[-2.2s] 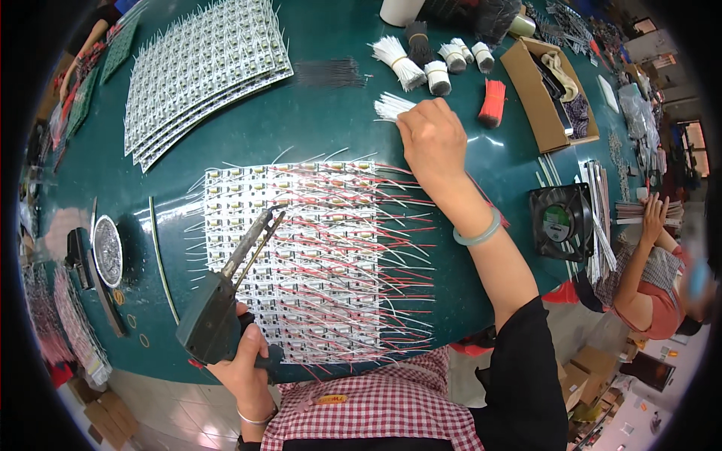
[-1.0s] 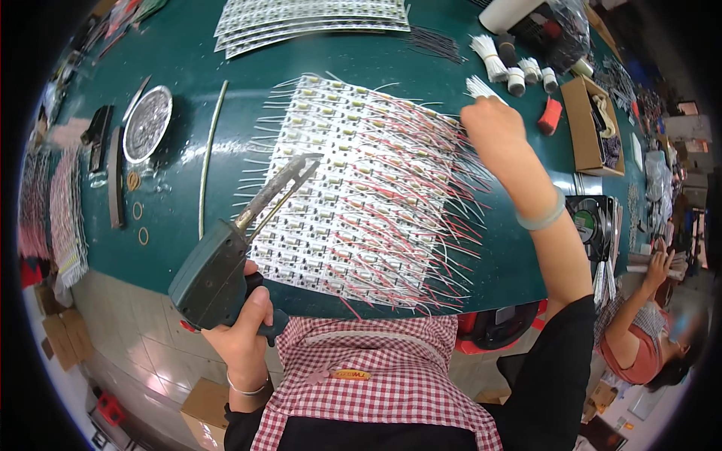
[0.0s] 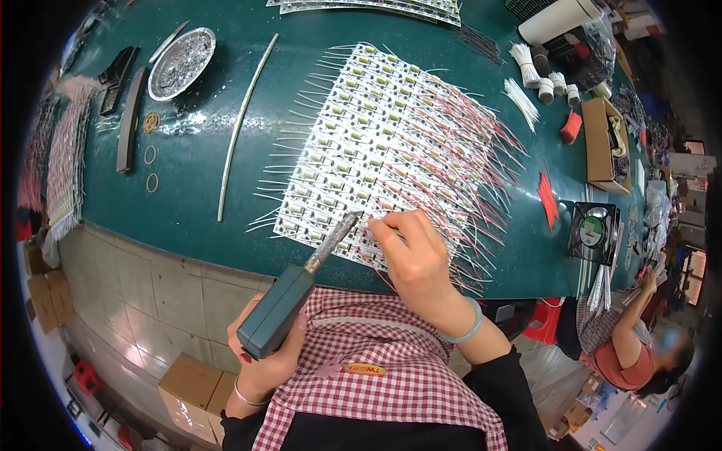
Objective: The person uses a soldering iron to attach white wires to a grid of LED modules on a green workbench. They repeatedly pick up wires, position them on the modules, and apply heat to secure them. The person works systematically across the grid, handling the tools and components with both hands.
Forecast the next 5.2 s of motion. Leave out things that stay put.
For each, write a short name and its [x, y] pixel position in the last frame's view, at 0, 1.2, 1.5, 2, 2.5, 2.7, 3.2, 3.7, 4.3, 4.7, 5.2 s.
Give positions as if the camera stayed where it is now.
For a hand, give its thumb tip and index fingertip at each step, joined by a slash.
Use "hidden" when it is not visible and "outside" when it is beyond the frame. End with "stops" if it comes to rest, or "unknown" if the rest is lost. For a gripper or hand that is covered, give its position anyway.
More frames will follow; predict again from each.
dark green soldering gun: [289, 293] [290, 295] [283, 295] [285, 303] [294, 303] [296, 304] [285, 307] [296, 302] [283, 303] [276, 304] [285, 315]
few thin white wires: [377, 222] [377, 222] [401, 236] [368, 237] [366, 236] [366, 237] [366, 236] [367, 236] [367, 235] [394, 265] [358, 251]
left hand: [300, 320]/[292, 305] [299, 320]/[294, 307] [296, 321]/[288, 305] [294, 327]/[288, 313] [299, 326]/[292, 314] [299, 328]/[292, 316] [294, 332]/[288, 320] [299, 325]/[294, 314] [295, 329]/[287, 314] [291, 330]/[282, 315] [294, 337]/[287, 325]
right hand: [388, 243]/[378, 221] [386, 242]/[377, 221] [424, 253]/[413, 235] [379, 255]/[371, 239] [379, 257]/[370, 238] [379, 256]/[370, 238] [377, 256]/[370, 237] [377, 254]/[370, 237] [377, 255]/[370, 237] [407, 283]/[402, 265] [370, 267]/[362, 252]

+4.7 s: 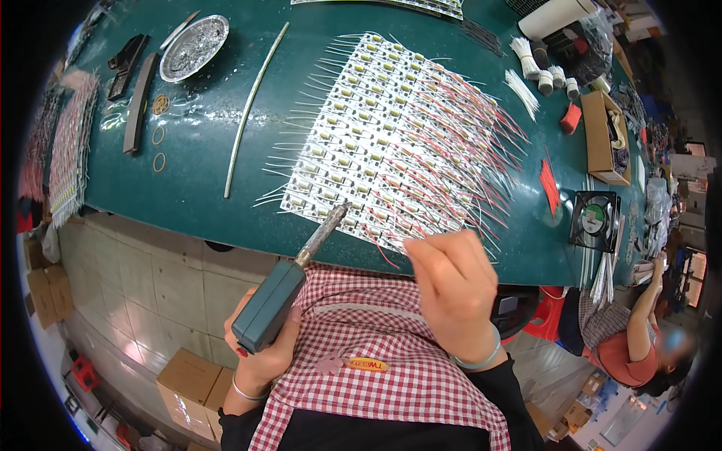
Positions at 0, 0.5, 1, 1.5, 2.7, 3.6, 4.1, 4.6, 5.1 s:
dark green soldering gun: [280, 286] [288, 298] [293, 296] [284, 300] [288, 296] [214, 274] [131, 96] [97, 156] [102, 154]
few thin white wires: [404, 240] [365, 231] [367, 230] [367, 229] [367, 229] [368, 228] [362, 235] [505, 166] [511, 79]
left hand: [294, 315]/[285, 298] [297, 322]/[290, 309] [298, 320]/[291, 309] [293, 324]/[287, 312] [294, 319]/[288, 307] [238, 294]/[216, 276] [142, 110]/[136, 113] [104, 161]/[112, 160] [106, 161]/[115, 161]
right hand: [417, 261]/[412, 240] [377, 249]/[369, 232] [377, 247]/[371, 230] [378, 247]/[371, 230] [378, 246]/[370, 230] [377, 248]/[369, 234] [371, 252]/[362, 239] [513, 179]/[513, 176] [516, 88]/[517, 82]

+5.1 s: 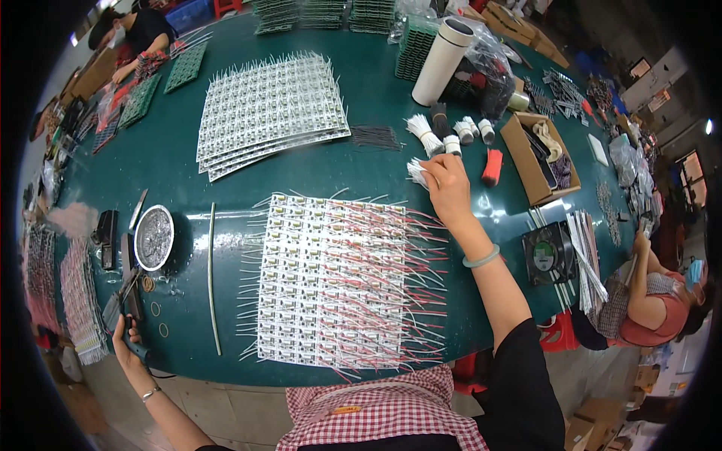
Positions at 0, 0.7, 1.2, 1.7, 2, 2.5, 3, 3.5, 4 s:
dark green soldering gun: [114, 309] [111, 330] [124, 322] [141, 311] [149, 311] [155, 300] [199, 263] [258, 262] [274, 260]
small bunch of thin black wires: hidden [363, 134] [363, 134] [366, 131] [354, 147] [335, 174] [335, 174] [333, 209] [327, 214]
left hand: [119, 314]/[127, 314] [124, 345]/[127, 337] [142, 341]/[140, 329] [164, 330]/[155, 313] [175, 334]/[158, 311] [183, 324]/[160, 294] [229, 287]/[209, 263] [279, 287]/[262, 268] [291, 285]/[277, 281]
right hand: [426, 172]/[425, 166] [375, 142]/[368, 134] [377, 140]/[371, 134] [387, 138]/[377, 133] [373, 163]/[369, 162] [362, 191]/[356, 184] [356, 183]/[342, 178] [352, 219]/[337, 207] [349, 223]/[331, 209]

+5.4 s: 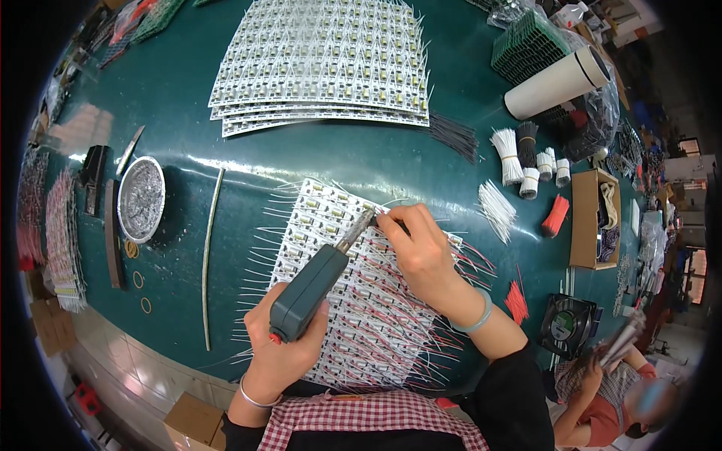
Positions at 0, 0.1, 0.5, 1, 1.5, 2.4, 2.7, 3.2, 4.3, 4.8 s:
dark green soldering gun: [319, 274] [320, 276] [323, 277] [325, 275] [295, 283] [304, 294] [313, 293] [319, 292] [316, 292] [312, 295]
small bunch of thin black wires: [380, 220] [380, 221] [380, 220] [381, 220] [381, 219] [375, 235] stops
left hand: [324, 303]/[313, 298] [323, 304]/[313, 301] [323, 307]/[312, 307] [324, 305]/[312, 302] [313, 316]/[299, 297] [317, 327]/[302, 310] [320, 322]/[310, 312] [321, 320]/[308, 317] stops
right hand: [393, 240]/[386, 217] [393, 240]/[386, 218] [396, 239]/[385, 217] [394, 239]/[386, 218] [394, 239]/[386, 219] [392, 254]/[383, 234] stops

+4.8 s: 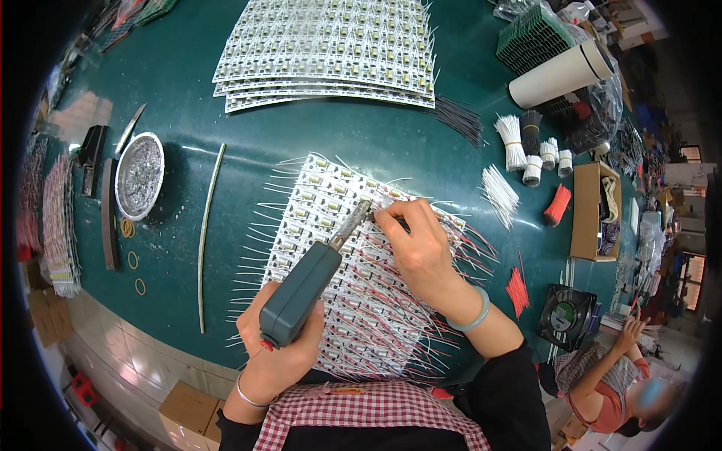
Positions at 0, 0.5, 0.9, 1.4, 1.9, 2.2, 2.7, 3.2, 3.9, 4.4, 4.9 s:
dark green soldering gun: [311, 274] [317, 272] [312, 276] [106, 278] [256, 284] [301, 271] [314, 267] [294, 275] [281, 281] [300, 292] [316, 291]
small bunch of thin black wires: [379, 213] [378, 212] [380, 213] [377, 214] [378, 216] [377, 212] [378, 210] [378, 211] [379, 225] [371, 229] [373, 229]
left hand: [316, 303]/[306, 300] [318, 301]/[309, 297] [314, 304]/[306, 300] [151, 283]/[134, 267] [281, 314]/[254, 290] [311, 300]/[302, 289] [316, 296]/[307, 292] [306, 302]/[297, 291] [299, 311]/[284, 301] [307, 321]/[300, 309] [313, 321]/[298, 317]
right hand: [393, 233]/[383, 213] [392, 233]/[383, 213] [393, 234]/[384, 212] [392, 233]/[382, 213] [394, 233]/[384, 215] [392, 233]/[383, 209] [392, 233]/[384, 207] [391, 233]/[383, 207] [401, 252]/[390, 227] [388, 251]/[377, 228] [387, 251]/[377, 228]

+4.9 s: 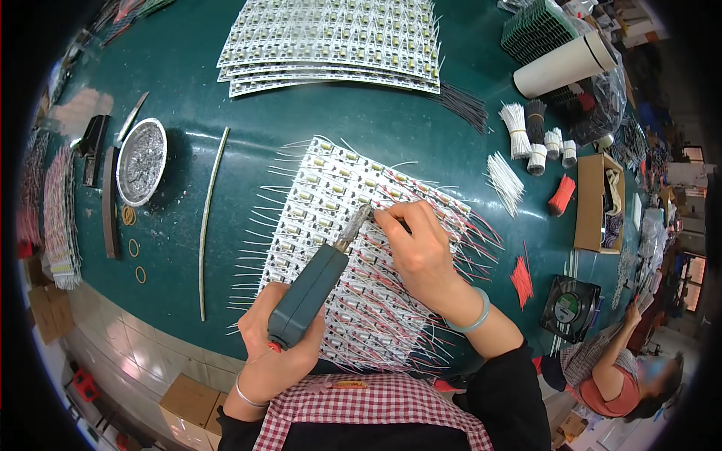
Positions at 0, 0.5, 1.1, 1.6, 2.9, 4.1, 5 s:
dark green soldering gun: [319, 276] [306, 283] [318, 276] [311, 277] [273, 279] [316, 260] [94, 248]
left hand: [317, 307]/[301, 303] [309, 313]/[303, 304] [317, 304]/[307, 300] [313, 306]/[297, 296] [290, 310]/[272, 292] [314, 297]/[301, 291] [125, 258]/[109, 249]

